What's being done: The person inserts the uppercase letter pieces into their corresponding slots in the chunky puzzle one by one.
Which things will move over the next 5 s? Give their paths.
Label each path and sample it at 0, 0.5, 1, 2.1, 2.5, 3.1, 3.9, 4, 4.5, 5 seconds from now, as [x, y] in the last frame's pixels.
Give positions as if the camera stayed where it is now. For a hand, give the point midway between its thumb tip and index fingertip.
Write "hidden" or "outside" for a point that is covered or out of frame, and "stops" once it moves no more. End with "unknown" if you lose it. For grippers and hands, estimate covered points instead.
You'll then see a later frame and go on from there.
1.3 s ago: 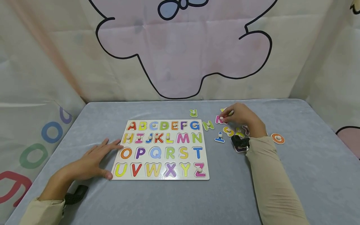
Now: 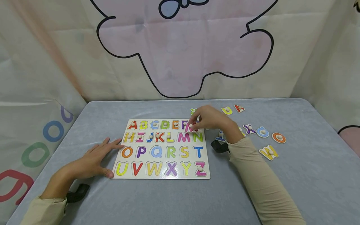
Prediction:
pink letter M piece: [190, 128] [183, 136] stops
green letter N piece: [209, 125] [209, 125] [209, 125] [209, 125] [209, 125] [209, 125] [205, 124] [204, 126] [196, 136] [197, 137]
right hand: [192, 129] [185, 137] [185, 139] [240, 112] [229, 118] [213, 125] [209, 127] [208, 128] [199, 138] [201, 139]

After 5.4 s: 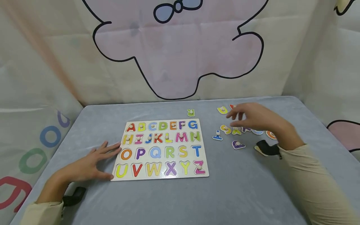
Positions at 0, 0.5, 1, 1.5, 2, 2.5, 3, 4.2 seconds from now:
orange letter O piece: [271, 134] [271, 134] [272, 134] [267, 129] [256, 124] [247, 121] [237, 121] hidden
right hand: [233, 125] [280, 131] [279, 135] [271, 130] [259, 126] [252, 123] [241, 125] unknown

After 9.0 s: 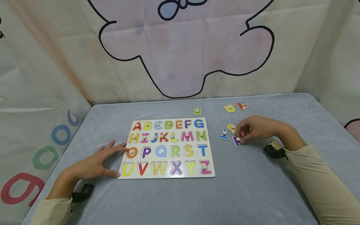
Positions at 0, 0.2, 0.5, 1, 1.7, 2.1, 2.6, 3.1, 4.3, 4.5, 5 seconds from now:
purple letter P piece: [237, 141] [237, 141] [235, 139] [226, 134] [186, 128] [157, 131] [143, 139] [146, 151] stops
right hand: [243, 142] [242, 142] [240, 140] [231, 135] [190, 130] [160, 133] [146, 141] [147, 150] [146, 152] stops

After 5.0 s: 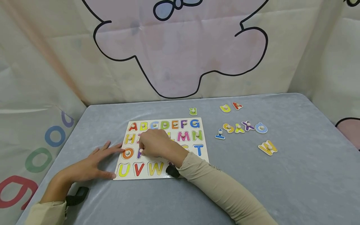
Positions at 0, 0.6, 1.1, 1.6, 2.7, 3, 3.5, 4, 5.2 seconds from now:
right hand: [143, 153] [146, 146] [163, 120] [188, 112] [218, 106] [220, 104] [218, 106] [236, 118] [264, 128]

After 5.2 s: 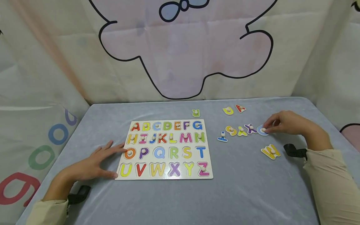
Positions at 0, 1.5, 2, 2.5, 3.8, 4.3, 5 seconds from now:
light blue letter Q piece: [263, 130] [264, 126] [263, 126] [259, 122] [223, 118] [196, 122] [172, 129]
right hand: [267, 131] [267, 126] [267, 126] [263, 122] [227, 119] [199, 122] [173, 130]

